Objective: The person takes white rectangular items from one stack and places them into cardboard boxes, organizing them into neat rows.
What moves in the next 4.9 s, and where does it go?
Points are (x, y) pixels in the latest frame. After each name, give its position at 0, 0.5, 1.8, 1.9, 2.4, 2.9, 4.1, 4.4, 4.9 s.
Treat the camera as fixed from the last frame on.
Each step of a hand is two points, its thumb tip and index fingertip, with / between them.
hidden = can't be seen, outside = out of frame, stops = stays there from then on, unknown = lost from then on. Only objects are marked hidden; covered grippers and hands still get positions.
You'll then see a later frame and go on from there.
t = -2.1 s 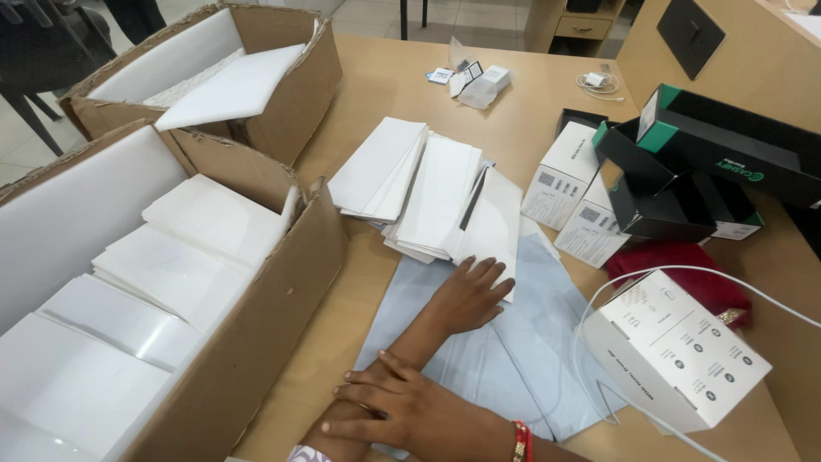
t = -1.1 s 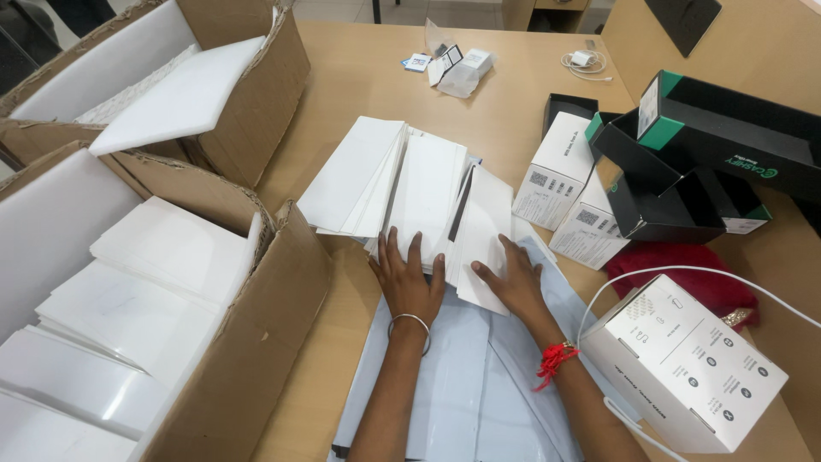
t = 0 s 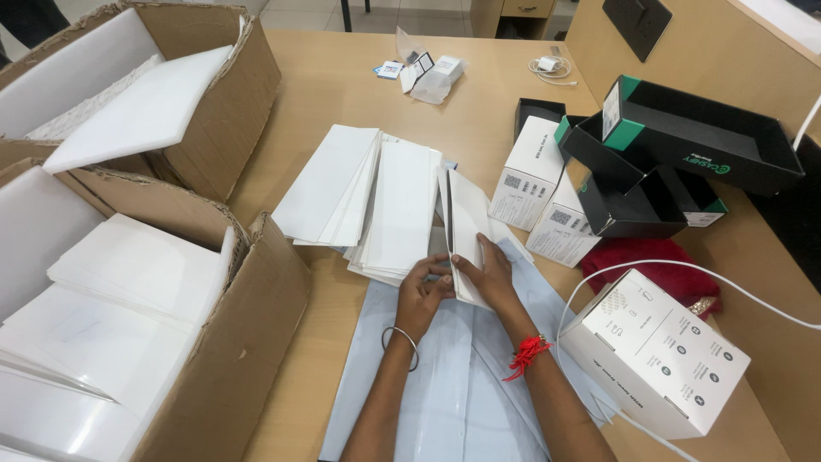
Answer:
bundle of white flat packets with a dark edge: (467, 234) (469, 244) (500, 239) (501, 240) (495, 248) (509, 267) (374, 263) (324, 334) (155, 377)
left hand: (452, 276)/(452, 268) (466, 286)/(454, 268) (467, 292)/(451, 261) (471, 296)/(448, 257) (470, 294)/(463, 270) (484, 310)/(474, 288) (380, 303)/(396, 298) (332, 356)/(359, 360) (107, 442)/(56, 418)
right hand: (455, 259)/(481, 237) (460, 262)/(480, 245) (484, 259)/(496, 225) (484, 261)/(492, 230) (478, 266)/(491, 224) (510, 273)/(522, 224) (411, 429)/(392, 357) (401, 403)/(352, 379) (291, 390)/(219, 391)

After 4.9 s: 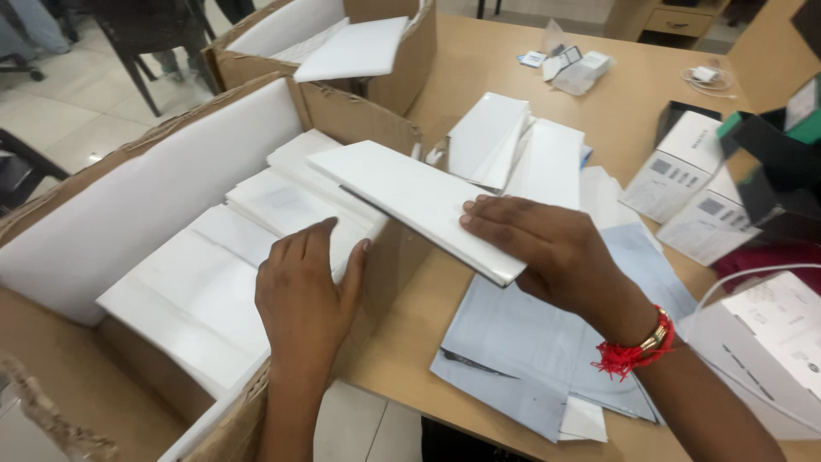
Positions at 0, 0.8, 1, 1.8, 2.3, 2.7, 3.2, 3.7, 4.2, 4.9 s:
bundle of white flat packets with a dark edge: (413, 208) (275, 213) (270, 210) (291, 220) stops
bundle of white flat packets: (552, 160) (552, 160) (552, 160) (552, 160) (598, 185) (592, 189) (595, 193) (604, 192) (608, 197) (587, 168)
left hand: (371, 245)/(336, 225) (385, 300)/(354, 292) (373, 304)/(337, 288) (528, 265)/(516, 238) (558, 207)/(522, 176) (559, 210)/(529, 175) (564, 218)/(540, 179) (563, 216)/(541, 182) (563, 205)/(526, 170) (608, 212)/(562, 171)
right hand: (501, 244)/(468, 219) (337, 245)/(289, 232) (343, 260)/(313, 234) (566, 249)/(565, 232) (558, 262)/(569, 230) (566, 248)/(571, 225) (560, 246)/(588, 218) (609, 234)/(613, 219) (623, 242)/(626, 224) (599, 246)/(595, 210)

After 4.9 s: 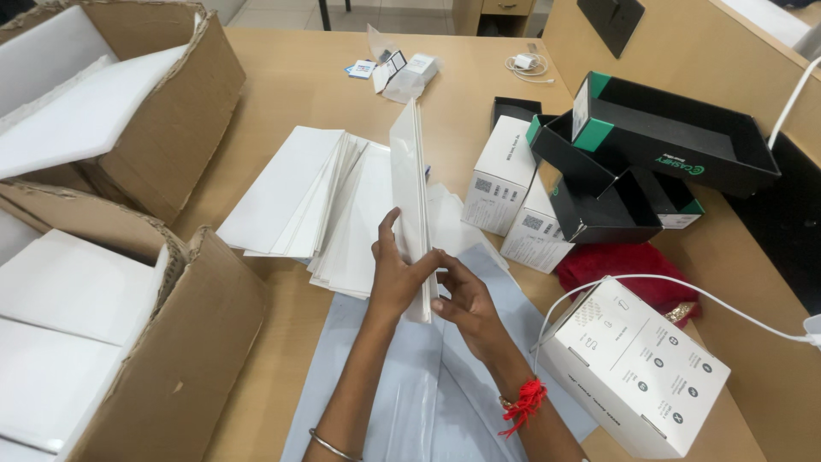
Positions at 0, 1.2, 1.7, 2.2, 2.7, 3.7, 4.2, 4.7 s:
bundle of white flat packets: (410, 208) (387, 261) (373, 271) (290, 313) (77, 376) outside outside outside
left hand: (441, 254)/(392, 211) (385, 330)/(365, 306) (382, 333)/(369, 315) (295, 343)/(295, 307) outside outside outside outside
right hand: (432, 304)/(428, 254) (393, 327)/(392, 311) (393, 331)/(398, 299) outside/(301, 439) (193, 431)/(103, 448) outside (99, 411)/(1, 457) (82, 418)/outside

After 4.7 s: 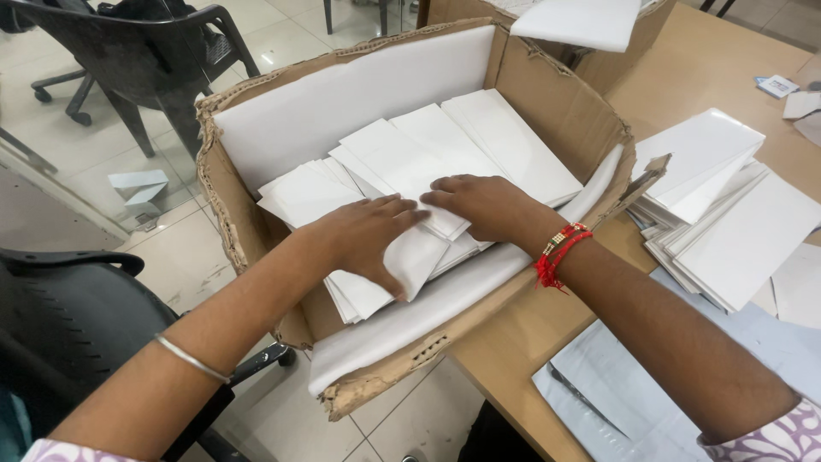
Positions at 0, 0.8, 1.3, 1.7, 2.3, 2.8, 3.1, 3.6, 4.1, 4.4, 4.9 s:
bundle of white flat packets: (398, 173) (401, 166) (399, 195) (405, 213) stops
bundle of white flat packets: (759, 241) (759, 241) (759, 241) (759, 241) (759, 241) (730, 229) (727, 236) (737, 259) (752, 272) (753, 288) (757, 314)
left hand: (403, 296)/(419, 202) (420, 297)/(424, 207) (389, 313)/(420, 249) (421, 290)/(458, 238) (737, 294)/(750, 283) (729, 286)/(723, 223) (724, 291)/(729, 233) (730, 308)/(738, 253) (740, 318)/(746, 262) (763, 337)/(762, 274) (792, 333)/(768, 271)
right hand: (477, 221)/(425, 200) (478, 200)/(445, 171) (452, 274)/(431, 228) (549, 208)/(547, 177) (733, 329)/(741, 312) (745, 332)/(740, 322) (744, 333)/(739, 324) (744, 335)/(739, 323) (766, 330)/(777, 311) (786, 330)/(775, 311) (798, 335)/(793, 321)

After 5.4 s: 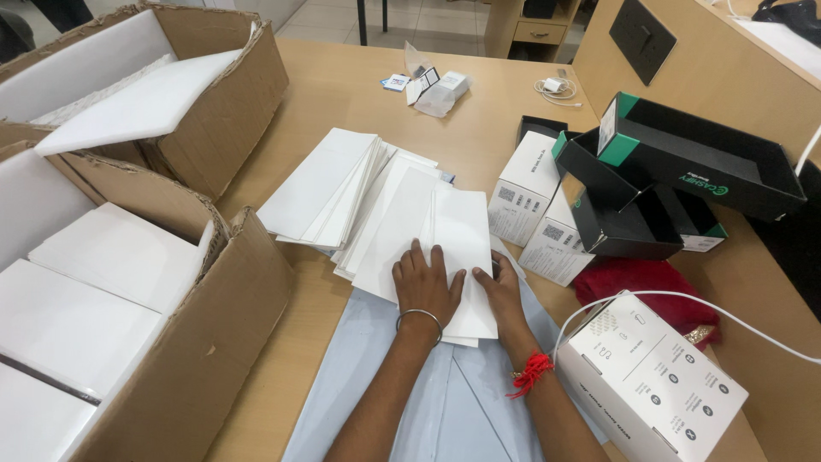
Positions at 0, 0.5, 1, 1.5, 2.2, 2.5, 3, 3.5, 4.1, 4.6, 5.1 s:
bundle of white flat packets: (459, 263) (461, 266) (453, 284) (445, 227) (437, 277) (455, 283) (464, 297) (429, 266) (355, 280) (142, 367) (58, 314)
left hand: (462, 271)/(433, 248) (453, 269)/(427, 246) (419, 241)/(408, 237) (435, 210)/(399, 178) (456, 249)/(448, 202) (482, 278)/(475, 189) (504, 321)/(490, 190) (466, 309)/(423, 160) (364, 306)/(318, 206) outside outside
right hand: (475, 269)/(482, 252) (474, 269)/(486, 255) (460, 276)/(459, 263) (461, 264)/(461, 226) (439, 278)/(442, 255) (486, 258)/(475, 229) (499, 288)/(464, 210) (413, 365)/(415, 263) (348, 400)/(366, 294) outside/(210, 457) (101, 401)/outside

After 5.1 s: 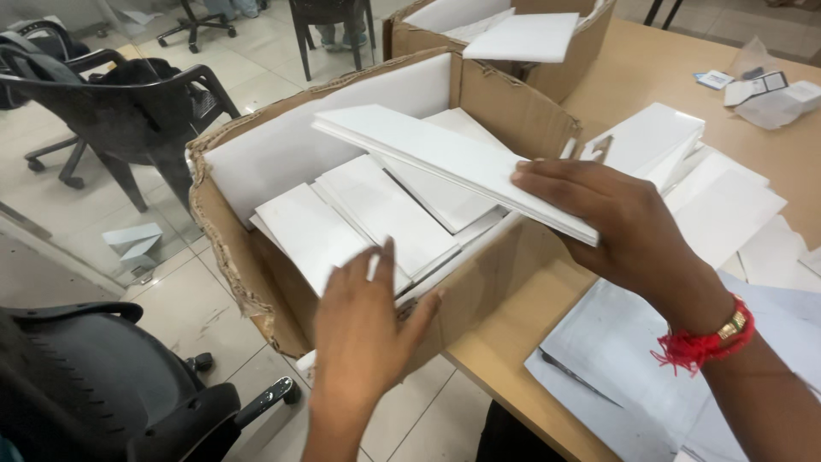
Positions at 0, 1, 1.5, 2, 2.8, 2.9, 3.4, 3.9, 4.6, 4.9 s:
bundle of white flat packets: (452, 169) (296, 262) stops
bundle of white flat packets: (729, 216) (729, 216) (729, 216) (722, 223) (760, 244) (784, 232) outside outside outside outside
left hand: (440, 288)/(385, 239) (408, 321)/(396, 286) (680, 334)/(674, 308) (716, 259)/(682, 203) (731, 284)/(697, 218) (755, 280)/(720, 209) (815, 294)/(748, 209) (742, 277)/(715, 288) (804, 397)/outside (818, 428)/outside
right hand: (558, 224)/(524, 177) (520, 228)/(514, 190) (724, 297)/(721, 288) (728, 292)/(718, 284) (759, 284)/(759, 267) (776, 277)/(763, 262) outside/(808, 240) outside outside outside

